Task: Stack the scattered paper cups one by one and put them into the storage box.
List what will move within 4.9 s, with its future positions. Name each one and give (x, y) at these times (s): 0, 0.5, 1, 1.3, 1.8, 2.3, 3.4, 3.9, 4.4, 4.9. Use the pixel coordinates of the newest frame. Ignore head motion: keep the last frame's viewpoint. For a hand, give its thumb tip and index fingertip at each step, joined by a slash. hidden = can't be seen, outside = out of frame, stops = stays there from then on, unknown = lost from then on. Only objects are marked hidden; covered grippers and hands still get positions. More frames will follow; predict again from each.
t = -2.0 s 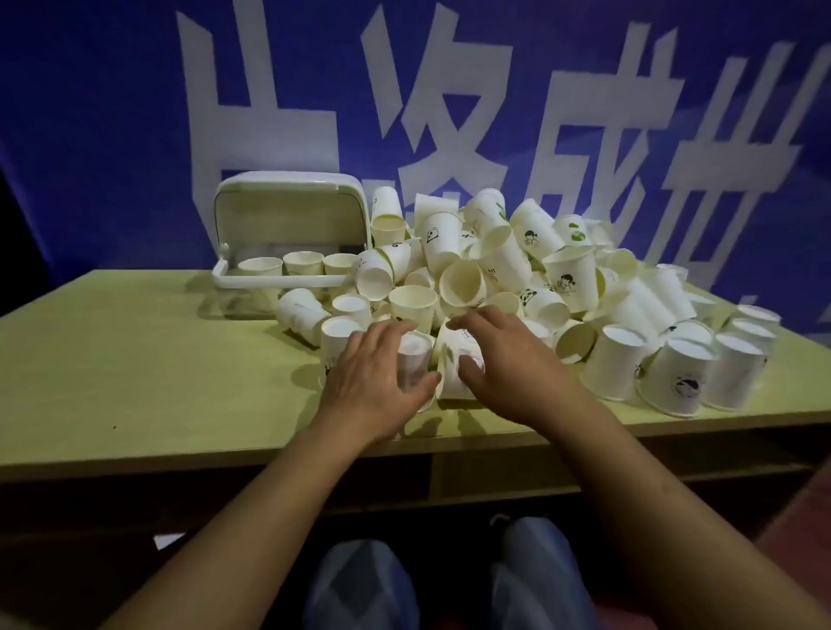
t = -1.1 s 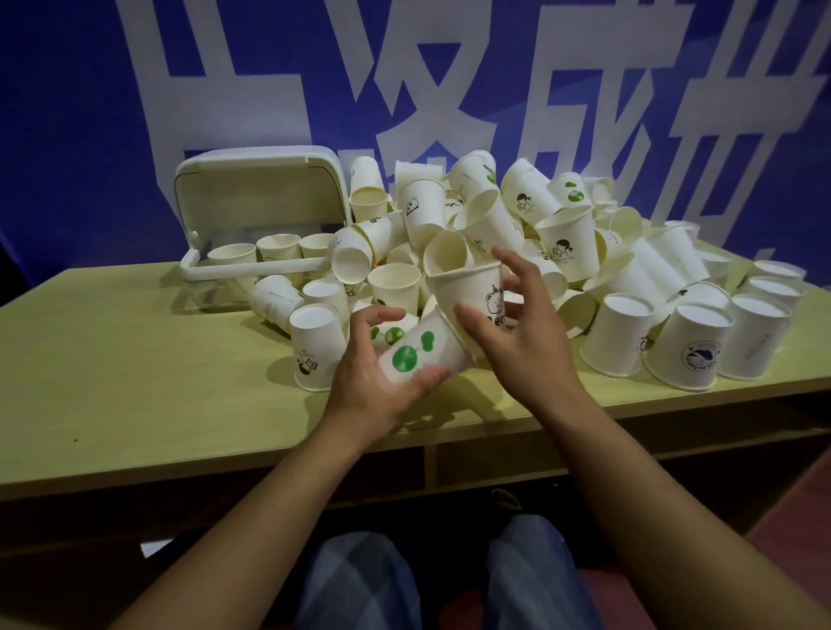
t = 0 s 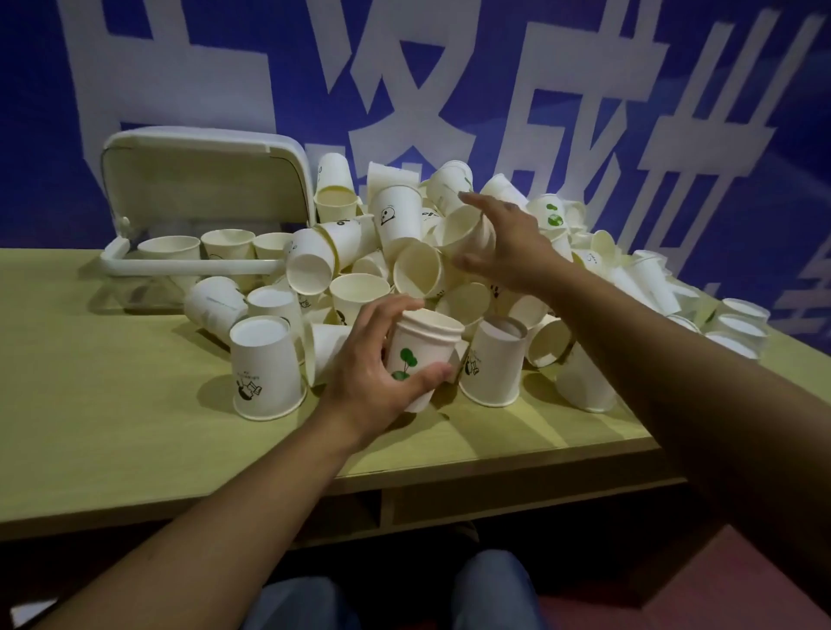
paper cup with green sprout print: (418, 364) (411, 356) (406, 368) (414, 377) (420, 384) (431, 393) (369, 354) (394, 370) (420, 388) (402, 376)
white paper cup with small print: (469, 235) (453, 240) (419, 317) hidden hidden hidden hidden hidden hidden hidden
paper cup with reading child print: (495, 361) (495, 361) (495, 361) (509, 384) (511, 400) (518, 331) (370, 304) hidden hidden hidden
paper cup with blue whale logo: hidden hidden (452, 362) (452, 362) hidden hidden (427, 349) (483, 357) (459, 285) (419, 311)
left hand: (448, 365)/(419, 299) (430, 347)/(385, 261) (426, 357)/(403, 295) (437, 368)/(417, 305) (443, 376)/(430, 311) (450, 393)/(451, 313) (387, 331)/(341, 271) (409, 351)/(381, 278) (446, 383)/(421, 280) (426, 361)/(400, 287)
right hand: (446, 256)/(458, 192) (436, 226)/(473, 165) (475, 325)/(480, 284) (495, 360)/(521, 337) (495, 393)/(508, 352) (506, 322)/(529, 252) (426, 363)/(429, 327) (487, 387)/(473, 302) (462, 312)/(496, 236) (488, 359)/(486, 318)

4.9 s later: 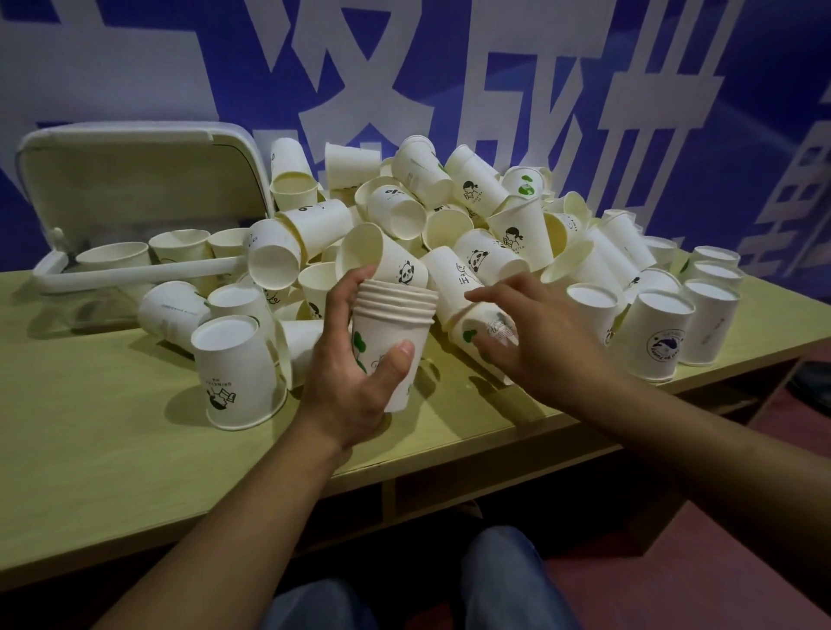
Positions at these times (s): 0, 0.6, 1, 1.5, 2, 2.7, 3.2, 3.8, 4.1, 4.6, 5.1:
paper cup with green sprout print: (387, 361) (400, 370) (407, 377) (416, 380) (395, 368) (387, 372) (402, 370) (359, 397) (325, 409) (326, 414) (257, 446)
paper cup with green leaf print: (482, 338) (492, 344) (507, 257) (449, 267) (414, 268) (402, 286) hidden hidden hidden hidden hidden
paper cup with rabbit drawing: hidden hidden (474, 356) (474, 356) (474, 356) (471, 329) (477, 282) (383, 314) hidden hidden hidden
plain white paper cup: hidden (398, 283) (398, 283) (398, 283) (398, 283) (398, 283) (398, 283) (398, 283) (387, 312) (417, 256) (147, 364)
left hand: (411, 342)/(373, 266) (420, 356)/(396, 274) (427, 366)/(410, 278) (443, 380)/(416, 270) (421, 354)/(359, 246) (412, 349)/(364, 278) (443, 357)/(410, 270) (372, 353)/(347, 282) (332, 361)/(302, 286) (340, 361)/(312, 282) (263, 377)/(177, 270)
right hand: (475, 334)/(468, 292) (482, 340)/(474, 290) (527, 244)/(524, 207) (441, 286)/(471, 192) (436, 270)/(436, 253) (467, 361)/(479, 324) (511, 246)/(505, 218) (424, 287)/(427, 256) (384, 327)/(417, 261) (407, 245)/(452, 185) (293, 323)/(289, 267)

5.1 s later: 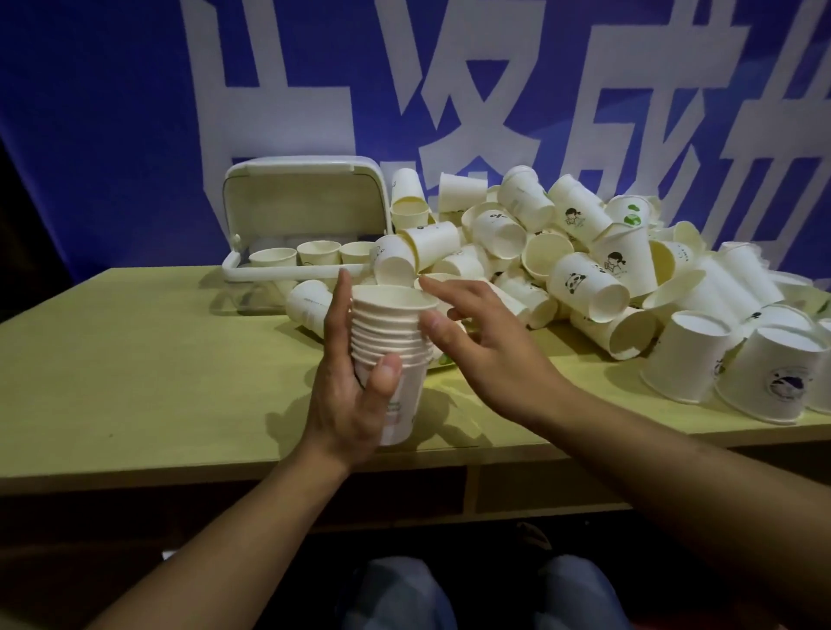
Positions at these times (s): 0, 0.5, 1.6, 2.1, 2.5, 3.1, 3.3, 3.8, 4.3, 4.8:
paper cup with green sprout print: (392, 400) (278, 394) (356, 386) (351, 383) (351, 387) (344, 384) (331, 375) (291, 385) (294, 406) (300, 403)
paper cup with black cartoon child: (360, 353) (360, 353) (358, 271) (349, 291) hidden hidden hidden hidden hidden hidden
paper cup with green leaf print: (418, 343) (418, 343) (418, 343) (417, 345) (436, 297) (323, 267) (306, 271) hidden hidden hidden
paper cup with green print: (369, 302) (369, 302) (369, 302) (369, 302) (369, 302) (369, 302) (369, 302) (356, 334) (382, 366) (330, 253)
left hand: (404, 347)/(351, 263) (271, 342)/(233, 287) (360, 330)/(318, 261) (349, 330)/(321, 271) (352, 334)/(324, 269) (338, 326)/(287, 262) (319, 319)/(269, 262) (272, 325)/(230, 274) (314, 361)/(283, 276) (330, 362)/(285, 266)
right hand: (427, 310)/(420, 270) (340, 335)/(364, 295) (381, 278)/(376, 228) (418, 357)/(395, 307) (424, 295)/(434, 241) (357, 257)/(354, 236) (362, 280)/(352, 250) (360, 324)/(377, 323) (375, 390)/(355, 318) (327, 262)/(363, 202)

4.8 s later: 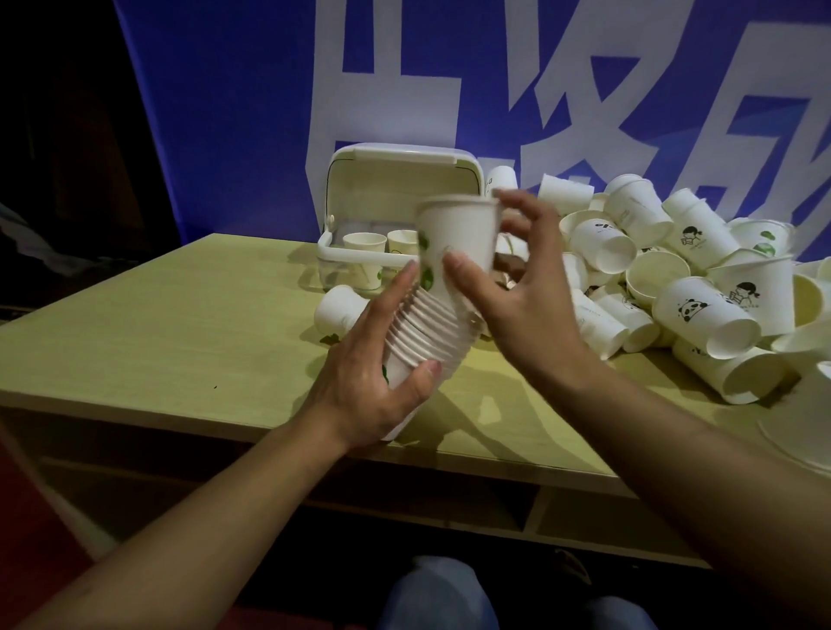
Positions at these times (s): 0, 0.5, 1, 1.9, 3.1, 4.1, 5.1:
paper cup with green sprout print: (405, 392) (290, 372) (254, 376) (504, 353) (513, 354) (384, 321) (467, 311)
paper cup with green print: (457, 247) (286, 265) hidden hidden hidden hidden hidden
paper cup with green print and text: (340, 312) (340, 312) (311, 331) (569, 251) hidden hidden hidden
paper cup with cartoon girl print: (537, 306) (537, 306) (537, 306) (537, 306) (641, 265) (379, 210) hidden
paper cup with bunny face: hidden hidden (455, 307) (455, 307) (455, 307) (455, 307) (555, 208)
left hand: (438, 357)/(411, 255) (295, 315)/(255, 242) (255, 313)/(212, 242) (526, 301)/(486, 229) (565, 342)/(555, 267) (380, 252)/(332, 190) (502, 275)/(503, 208)
right hand: (451, 256)/(496, 198) (353, 286)/(342, 258) (318, 323)/(322, 275) (551, 274)/(552, 242) (666, 252)/(704, 241) (466, 293)/(458, 257) (550, 203)/(588, 181)

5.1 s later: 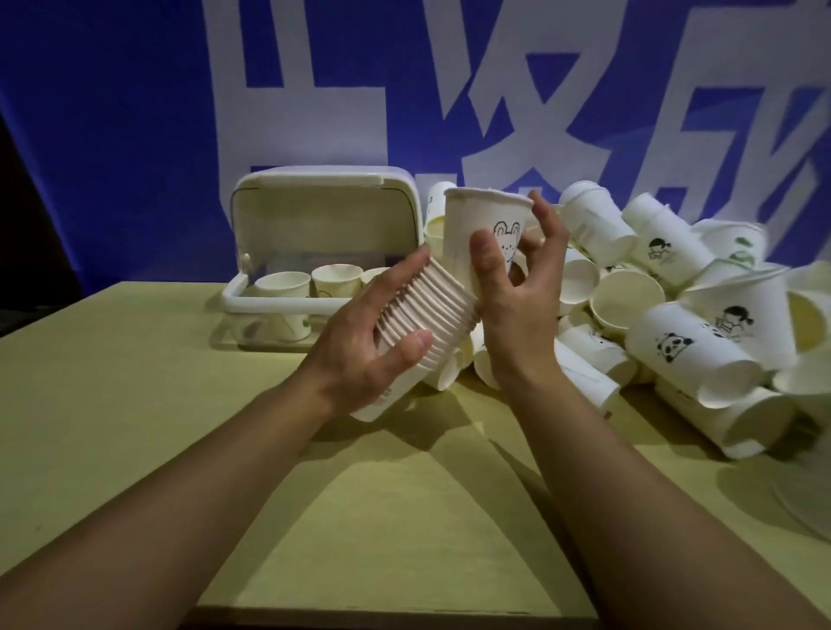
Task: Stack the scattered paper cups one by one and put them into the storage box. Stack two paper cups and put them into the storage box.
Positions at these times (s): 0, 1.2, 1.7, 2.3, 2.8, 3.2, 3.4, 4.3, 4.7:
paper cup with green sprout print: (387, 383) (338, 368) (368, 397) (328, 386) (277, 250) (285, 270) (291, 294) (290, 306) (290, 306)
paper cup with bunny face: (486, 239) (348, 234) hidden hidden hidden hidden hidden hidden hidden
paper cup with smiley face: hidden (423, 297) (437, 234) (320, 256) hidden hidden hidden hidden hidden
paper cup with percent sign: (575, 277) (575, 277) (575, 277) (575, 277) (575, 277) (575, 277) (575, 277) (575, 277) (553, 255)
left hand: (429, 331)/(422, 241) (341, 292)/(315, 227) (399, 337)/(392, 256) (348, 309)/(309, 234) (264, 174)/(178, 113) (293, 230)/(237, 182) (300, 255)/(252, 213) (477, 290)/(447, 226) (491, 289)/(465, 226)
right hand: (481, 230)/(529, 198) (420, 295)/(453, 239) (447, 247)/(496, 200) (368, 301)/(379, 247) (353, 352)/(333, 341) (354, 352)/(334, 342) (352, 352)/(334, 344) (499, 262)/(490, 254) (548, 281)/(558, 245)

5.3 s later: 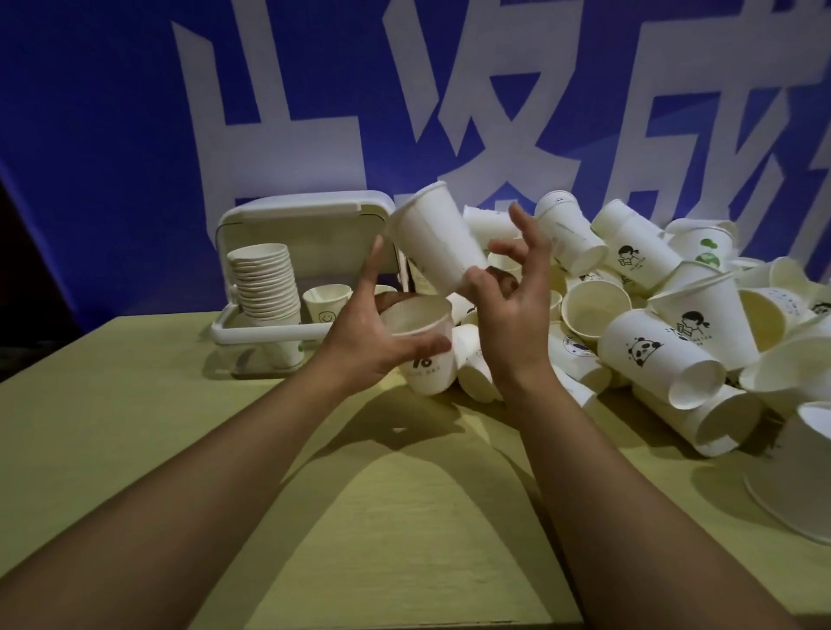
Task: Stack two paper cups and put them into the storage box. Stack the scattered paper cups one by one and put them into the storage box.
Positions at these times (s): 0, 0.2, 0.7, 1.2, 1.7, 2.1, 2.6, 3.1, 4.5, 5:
paper cup with green sprout print: (278, 335) (278, 335) (278, 335) (278, 335) (278, 335) (281, 332) (283, 321) (279, 302) (279, 316) (279, 316)
paper cup with percent sign: (422, 346) (412, 370) (370, 366) (240, 247) (243, 233) (265, 250) (263, 241) (254, 234) (258, 248) (258, 248)
paper cup with percent sign: (435, 238) (401, 275) (361, 316) (233, 198) (233, 204) (264, 242) (262, 234) (252, 227) (258, 241) (258, 241)
paper cup with green sprout and lettering: (573, 390) (573, 390) (573, 390) (573, 390) (573, 390) (573, 390) (573, 390) (573, 390) (518, 375) (425, 375)
left hand: (450, 340)/(379, 236) (446, 343)/(348, 222) (387, 329)/(373, 301) (259, 204)/(212, 161) (257, 202)/(209, 189) (290, 259)/(235, 234) (299, 270)/(238, 258) (290, 262)/(228, 253) (466, 398)/(477, 374) (444, 347)/(403, 297)
right hand: (468, 268)/(514, 206) (429, 303)/(467, 215) (394, 322)/(374, 297) (358, 370)/(351, 342) (361, 370)/(341, 366) (358, 371)/(339, 368) (360, 372)/(341, 367) (362, 374)/(342, 370) (502, 386)/(525, 342) (480, 366)/(477, 358)

